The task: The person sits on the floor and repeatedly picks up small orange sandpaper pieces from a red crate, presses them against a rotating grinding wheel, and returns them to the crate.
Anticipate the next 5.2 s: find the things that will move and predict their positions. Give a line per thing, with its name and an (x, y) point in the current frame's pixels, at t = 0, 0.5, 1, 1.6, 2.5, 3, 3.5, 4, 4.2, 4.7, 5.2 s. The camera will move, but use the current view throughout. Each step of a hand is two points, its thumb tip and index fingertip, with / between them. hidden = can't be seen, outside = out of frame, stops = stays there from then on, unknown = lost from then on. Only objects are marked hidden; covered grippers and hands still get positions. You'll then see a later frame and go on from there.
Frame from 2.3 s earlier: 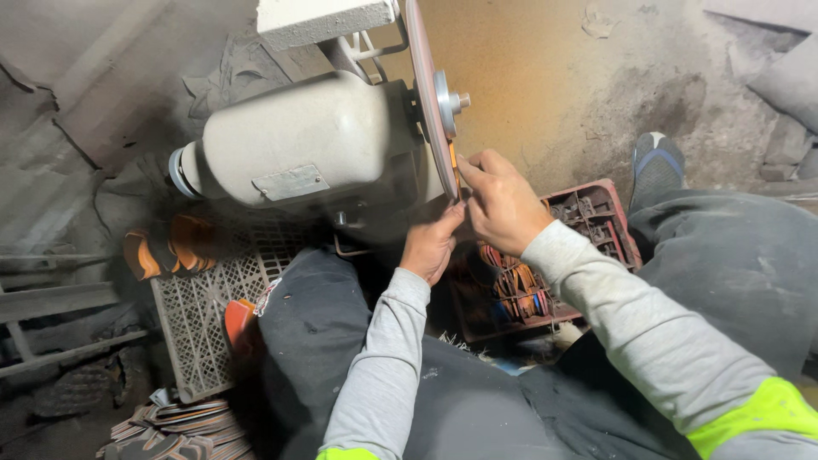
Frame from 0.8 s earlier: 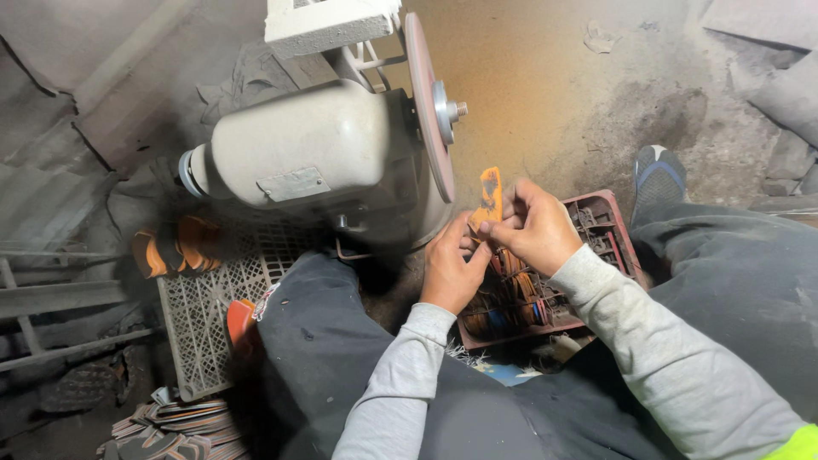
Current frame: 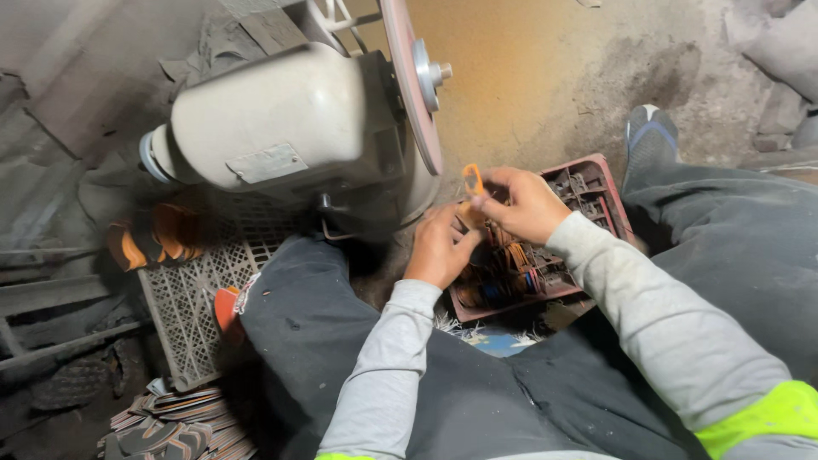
orange and grey curved sandpaper piece: (473, 198) (505, 235) (514, 240) stops
grey-faced sandpaper piece with orange edge: hidden (467, 245) (458, 234) (471, 235) (446, 165) (454, 196) (441, 158) (451, 177) (439, 159) (464, 205) (447, 165)
left hand: (480, 236)/(466, 214) (474, 252)/(457, 227) (463, 243)/(443, 217) (464, 245)/(446, 211) (458, 199)/(459, 185) (463, 227)/(454, 206) (452, 199)/(453, 182) (463, 213)/(462, 199) (447, 195)/(452, 188) (470, 239)/(458, 226) (462, 203)/(462, 190)
right hand: (481, 202)/(478, 186) (512, 228)/(511, 218) (465, 267)/(470, 238) (483, 252)/(480, 228) (463, 172)/(451, 151) (479, 206)/(461, 190) (463, 180)/(443, 146) (474, 201)/(452, 162) (461, 177)/(438, 136) (481, 234)/(465, 200) (476, 194)/(451, 155)

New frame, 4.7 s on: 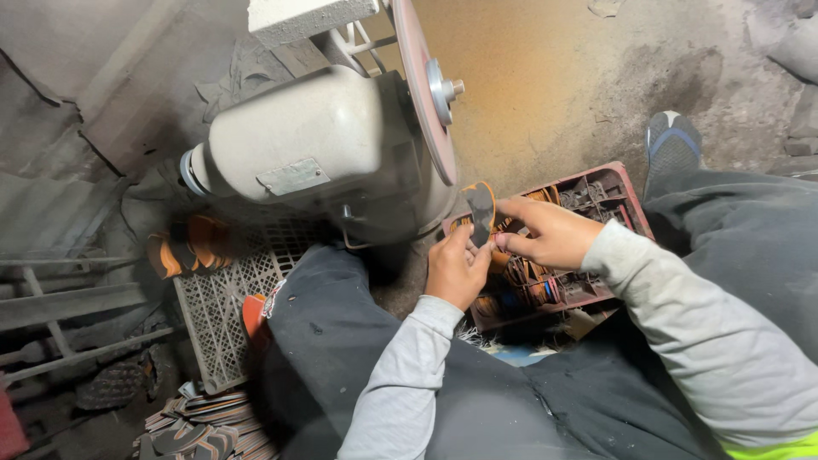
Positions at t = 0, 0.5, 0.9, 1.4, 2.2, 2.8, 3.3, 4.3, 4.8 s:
grey-faced sandpaper piece with orange edge: (481, 212) (465, 173) (459, 175) (496, 209) (480, 193) (455, 164) (470, 194) (465, 211) (466, 201)
left hand: (487, 246)/(475, 232) (478, 211)/(479, 197) (471, 216)/(477, 202) (509, 249)/(490, 250) (498, 228)/(467, 194) (464, 202)/(478, 205) (479, 227)/(485, 216) (485, 235)/(466, 209) (481, 224)/(485, 210)
right hand: (497, 242)/(481, 207) (493, 202)/(467, 163) (481, 211)/(461, 167) (509, 220)/(495, 186) (500, 171)/(503, 175) (492, 189)/(462, 158) (507, 205)/(478, 187) (509, 225)/(483, 204) (493, 221)/(473, 193)

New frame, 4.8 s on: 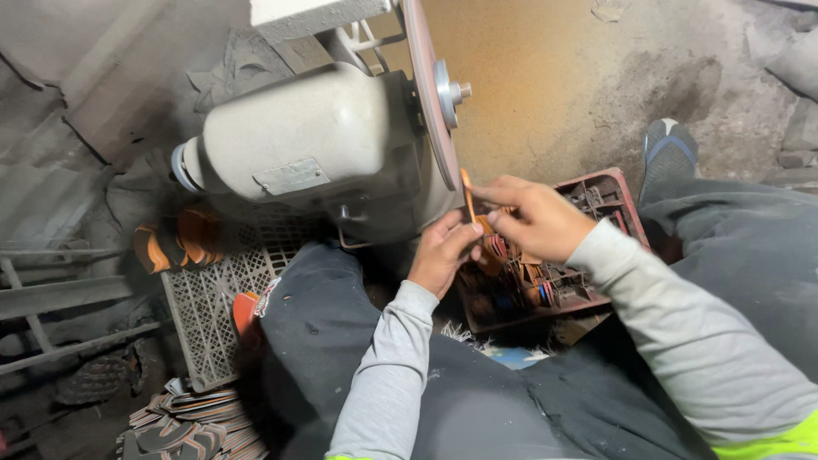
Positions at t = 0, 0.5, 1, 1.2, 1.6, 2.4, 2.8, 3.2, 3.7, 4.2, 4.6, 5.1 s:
grey-faced sandpaper piece with orange edge: (469, 198) (509, 202) (522, 235) (524, 233) (532, 242) stops
orange curved sandpaper piece: hidden hidden (493, 256) (489, 253) (477, 233) (469, 175) (457, 177) (475, 197) (459, 186) (467, 177) (456, 162) (491, 202)
left hand: (481, 223)/(484, 208) (512, 239)/(502, 228) (490, 244)/(474, 226) (490, 245)/(474, 226) (476, 238)/(462, 222) (483, 213)/(483, 191) (472, 216)/(472, 194) (487, 231)/(470, 200) (476, 224)/(477, 198) (484, 216)/(481, 190) (470, 205)/(469, 188) (507, 245)/(487, 237)
right hand: (493, 219)/(473, 191) (509, 204)/(518, 205) (532, 236)/(533, 223) (535, 236)/(541, 221) (489, 267)/(487, 247) (484, 200)/(475, 164) (477, 198)/(461, 166) (484, 194)/(475, 173) (476, 202)/(459, 166) (485, 193)/(472, 165) (477, 181)/(458, 151) (510, 212)/(498, 181)

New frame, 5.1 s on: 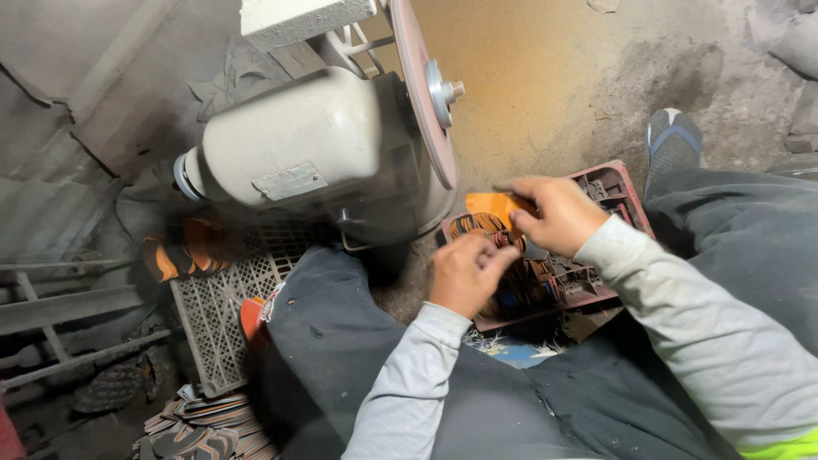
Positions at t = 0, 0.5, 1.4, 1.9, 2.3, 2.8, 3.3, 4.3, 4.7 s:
orange curved sandpaper piece: (493, 207) (471, 174) (462, 174) (476, 206) (460, 167) (472, 194) (473, 212) (461, 172) (455, 174)
left hand: (510, 250)/(490, 242) (480, 211)/(485, 192) (474, 205)/(486, 192) (485, 226)/(486, 216) (470, 203)/(483, 188) (483, 223)/(483, 210) (477, 229)/(476, 212) (478, 211)/(480, 191) (472, 216)/(479, 197)
right hand: (512, 216)/(500, 186) (492, 179)/(475, 163) (492, 196)/(468, 161) (509, 213)/(479, 196) (484, 193)/(462, 156) (510, 210)/(484, 189) (502, 230)/(478, 209) (494, 192)/(472, 158) (486, 203)/(461, 165)

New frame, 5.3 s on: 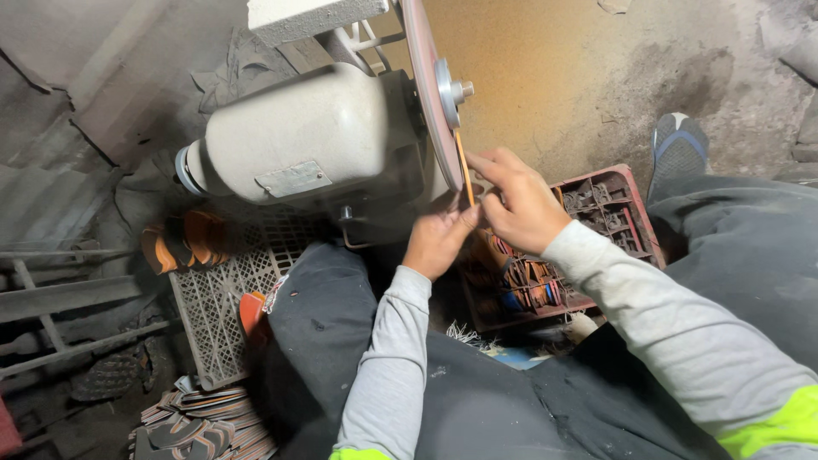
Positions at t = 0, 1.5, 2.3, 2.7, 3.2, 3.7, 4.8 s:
orange curved sandpaper piece: (464, 167) (466, 181) (532, 235) stops
orange curved sandpaper piece: hidden hidden (488, 248) (477, 236) (478, 230) (474, 184) (459, 173)
left hand: (478, 209)/(480, 192) (479, 223)/(474, 194) (490, 251)/(473, 226) (481, 249)/(471, 240) (468, 243)/(459, 219) (480, 217)/(488, 222) (476, 214)/(482, 199)
right hand: (494, 195)/(469, 154) (484, 204)/(463, 160) (538, 227)/(539, 214) (490, 263)/(494, 238) (489, 226)/(494, 218) (488, 185)/(495, 152) (491, 196)/(464, 168)

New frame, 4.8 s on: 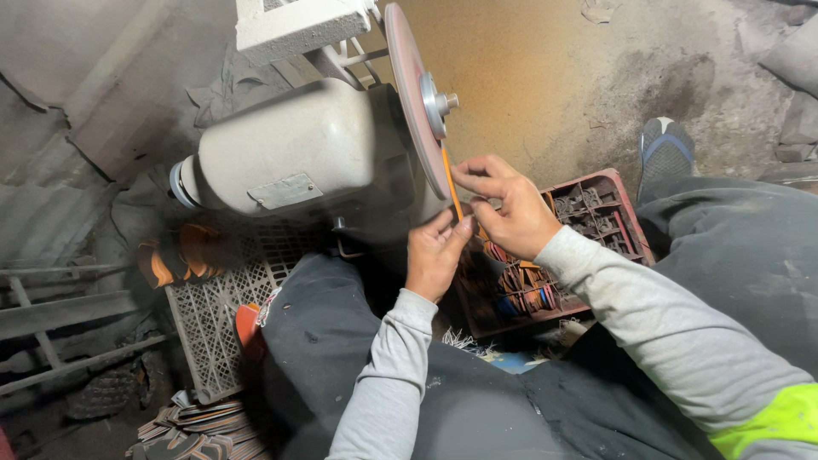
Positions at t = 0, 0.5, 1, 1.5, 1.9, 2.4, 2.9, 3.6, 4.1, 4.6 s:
orange curved sandpaper piece: (451, 181) (454, 184) (459, 213) (452, 173) (453, 197) (455, 175) (464, 209) (485, 209) (453, 174) (470, 211)
left hand: (470, 221)/(475, 206) (471, 222)/(470, 207) (479, 250)/(475, 239) (465, 213)/(461, 205) (475, 238)/(476, 227) (469, 214)/(474, 205) (487, 245)/(486, 238) (500, 234)/(479, 208) (461, 208)/(468, 200) (475, 235)/(466, 216)
right hand: (483, 204)/(456, 177) (479, 203)/(459, 173) (489, 227)/(461, 201) (476, 194)/(454, 158) (489, 219)/(457, 188) (482, 201)/(457, 162) (495, 236)/(466, 202) (502, 183)/(489, 178) (477, 196)/(455, 163) (495, 218)/(476, 206)

